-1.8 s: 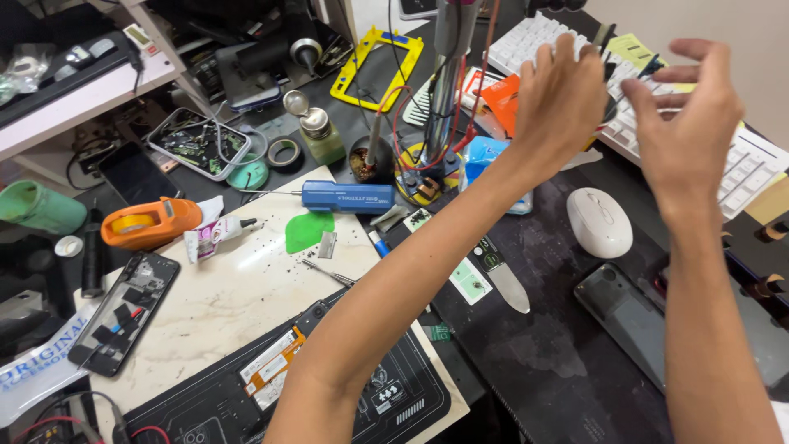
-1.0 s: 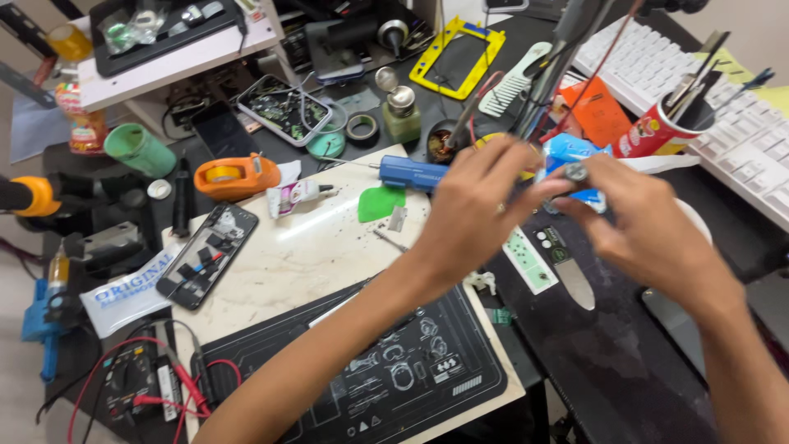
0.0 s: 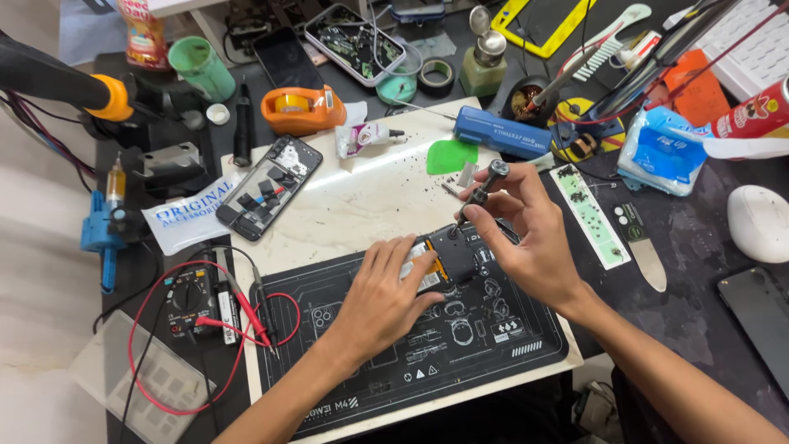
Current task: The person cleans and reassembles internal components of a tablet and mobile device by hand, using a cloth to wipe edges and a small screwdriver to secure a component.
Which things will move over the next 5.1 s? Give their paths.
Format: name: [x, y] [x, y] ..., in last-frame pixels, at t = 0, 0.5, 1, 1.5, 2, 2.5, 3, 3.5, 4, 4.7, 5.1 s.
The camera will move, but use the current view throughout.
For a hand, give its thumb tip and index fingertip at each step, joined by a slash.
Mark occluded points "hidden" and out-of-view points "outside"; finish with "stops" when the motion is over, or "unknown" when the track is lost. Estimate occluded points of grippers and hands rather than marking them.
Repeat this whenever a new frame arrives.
small black precision screwdriver with silver cap: [481, 192] [465, 230] [454, 241] [441, 237] [440, 239] [433, 248] [433, 243] [442, 240] [442, 244] [440, 242] [443, 237]
right hand: [471, 212]/[481, 181] [464, 250]/[485, 215] [449, 259]/[468, 228] [443, 244]/[452, 235] [452, 242]/[447, 235] [440, 254]/[441, 246] [441, 251]/[442, 241] [443, 252]/[444, 244] [441, 257]/[448, 241] [448, 255]/[446, 238] [452, 256]/[451, 234]

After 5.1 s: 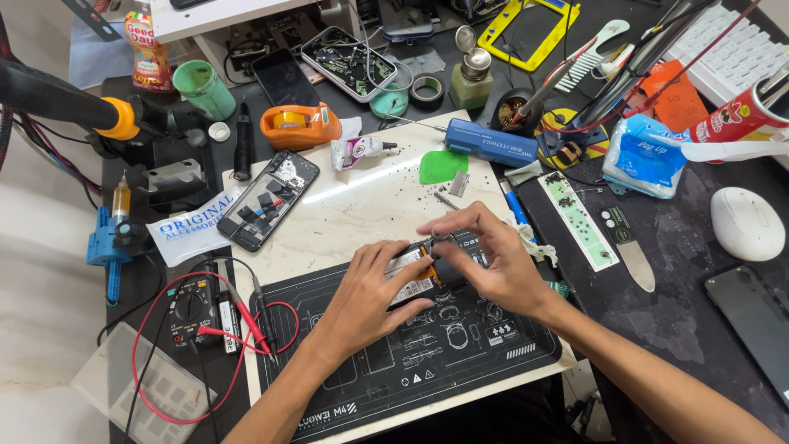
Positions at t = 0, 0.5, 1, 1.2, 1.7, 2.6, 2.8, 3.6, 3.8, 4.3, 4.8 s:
small black precision screwdriver with silver cap: [433, 239] [434, 244] [437, 237] [436, 241] [442, 246] [436, 256] stops
left hand: [429, 306]/[427, 258] [430, 306]/[427, 258] [430, 305]/[427, 259] [430, 305]/[427, 260] [429, 305]/[428, 259] [412, 284]/[409, 272] [409, 280]/[405, 271] stops
right hand: [442, 258]/[440, 237] [438, 253]/[440, 235] [443, 254]/[445, 232] [443, 257]/[444, 237] [440, 259]/[449, 238] [446, 267]/[461, 242] [443, 270]/[459, 241] [434, 278]/[423, 254] stops

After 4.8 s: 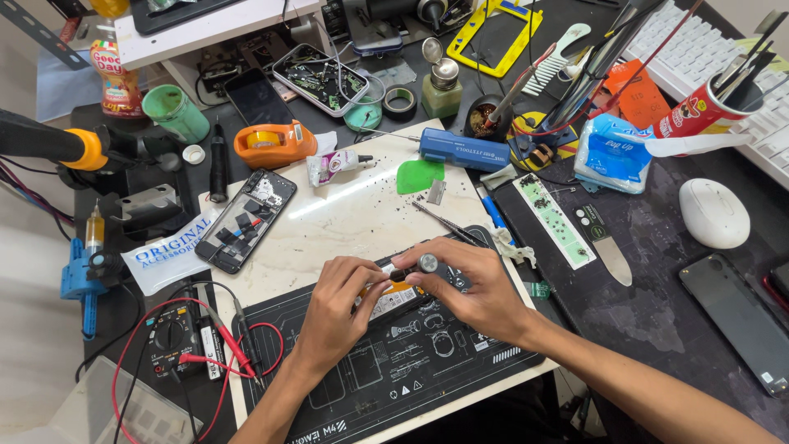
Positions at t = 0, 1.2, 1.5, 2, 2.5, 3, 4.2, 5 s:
small black precision screwdriver with silver cap: [413, 269] [415, 267] [415, 266] [416, 266] [415, 269] [532, 188] [607, 240] [603, 236]
left hand: [387, 286]/[382, 278] [388, 287]/[383, 278] [389, 287]/[382, 278] [389, 287]/[382, 278] [388, 287]/[382, 280] [382, 283]/[380, 278] [576, 278]/[579, 267] [582, 276]/[585, 259]
right hand: [411, 285]/[401, 263] [413, 282]/[402, 262] [415, 279]/[402, 259] [414, 280]/[403, 260] [413, 284]/[405, 263] [532, 205]/[520, 198] [597, 260]/[597, 244] [588, 255]/[593, 239]

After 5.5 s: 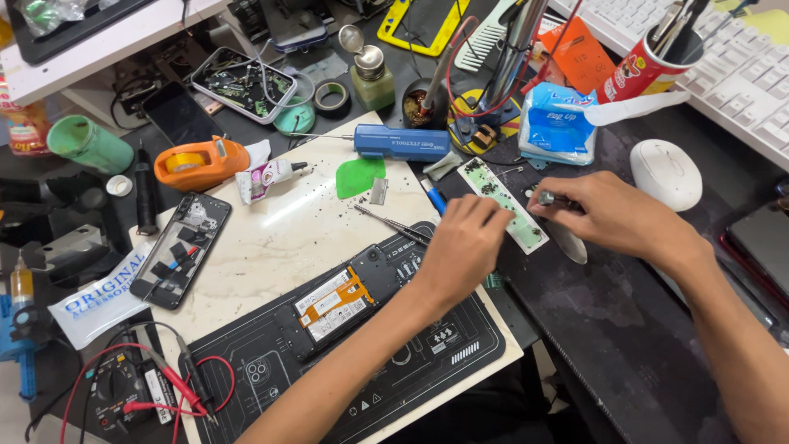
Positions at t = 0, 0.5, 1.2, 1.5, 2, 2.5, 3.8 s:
small black precision screwdriver with silver cap: [557, 202] [554, 209] [547, 204] [543, 206] [557, 236] [555, 238] [548, 225]
left hand: [497, 231]/[508, 216] [477, 231]/[497, 201] stops
right hand: [545, 213]/[537, 206] [553, 221]/[518, 197] [554, 214]/[511, 183] [550, 217]/[506, 182] [557, 253]/[512, 212] [556, 250]/[516, 210] [549, 235]/[510, 196]

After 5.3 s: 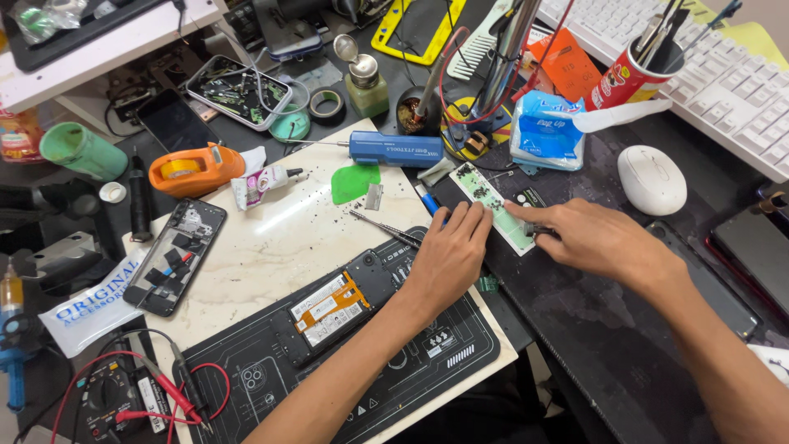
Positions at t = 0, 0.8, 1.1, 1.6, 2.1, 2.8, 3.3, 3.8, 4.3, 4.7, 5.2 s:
small black precision screwdriver with silver cap: [538, 229] [525, 227] [523, 223] [529, 223] [520, 213] hidden hidden [524, 227] [392, 246] [263, 308] [267, 325]
left hand: [473, 243]/[484, 209] [471, 235]/[480, 205] [476, 234]/[483, 199] [475, 234]/[480, 200] [473, 235]/[485, 194] [494, 251]/[494, 234] [478, 245]/[487, 198] [461, 258]/[466, 238] [254, 283]/[242, 294] [235, 305]/[247, 295] [252, 316]/[263, 308]
right hand: [540, 240]/[503, 201] [526, 238]/[499, 193] [523, 233]/[504, 195] [527, 241]/[501, 201] [522, 226]/[498, 194] [531, 264]/[508, 231] [537, 260]/[509, 212] [516, 242]/[517, 222] [385, 266]/[375, 243] [275, 322]/[259, 291] [284, 337]/[269, 306]

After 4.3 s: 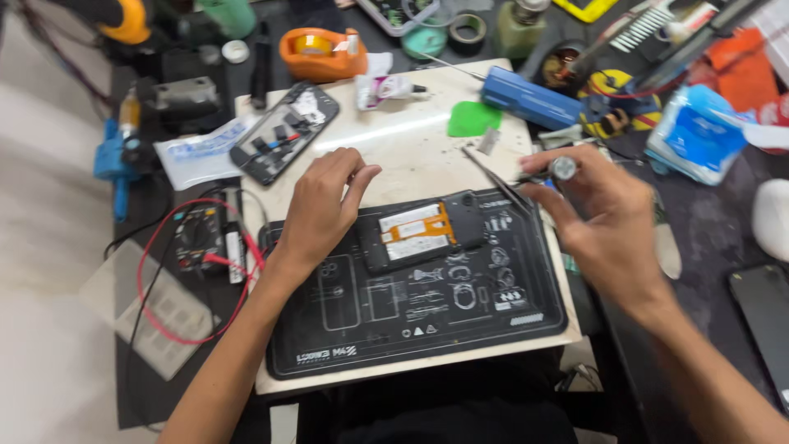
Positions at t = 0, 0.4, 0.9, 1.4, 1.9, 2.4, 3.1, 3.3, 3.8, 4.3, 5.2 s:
small black precision screwdriver with silver cap: [546, 174] [385, 195] [380, 214] [385, 221] [387, 198] [415, 188] [407, 205] [401, 202] [398, 185] [412, 184] [413, 188]
left hand: [378, 170]/[361, 176] [352, 185]/[364, 180] [364, 201]/[374, 197] [385, 275]/[375, 200] [396, 256]/[400, 193] [414, 246]/[422, 179] [404, 212]/[409, 204] [416, 216]/[405, 196] [417, 213]/[413, 192] [418, 211]/[421, 187] [414, 218]/[424, 185]
right hand: [527, 193]/[531, 165] [387, 213]/[392, 176] [388, 231]/[394, 194] [373, 243]/[390, 204] [387, 214]/[389, 191] [413, 195]/[420, 186] [399, 217]/[408, 198] [396, 214]/[407, 198] [412, 197]/[403, 187] [417, 195]/[410, 186] [421, 201]/[420, 187]

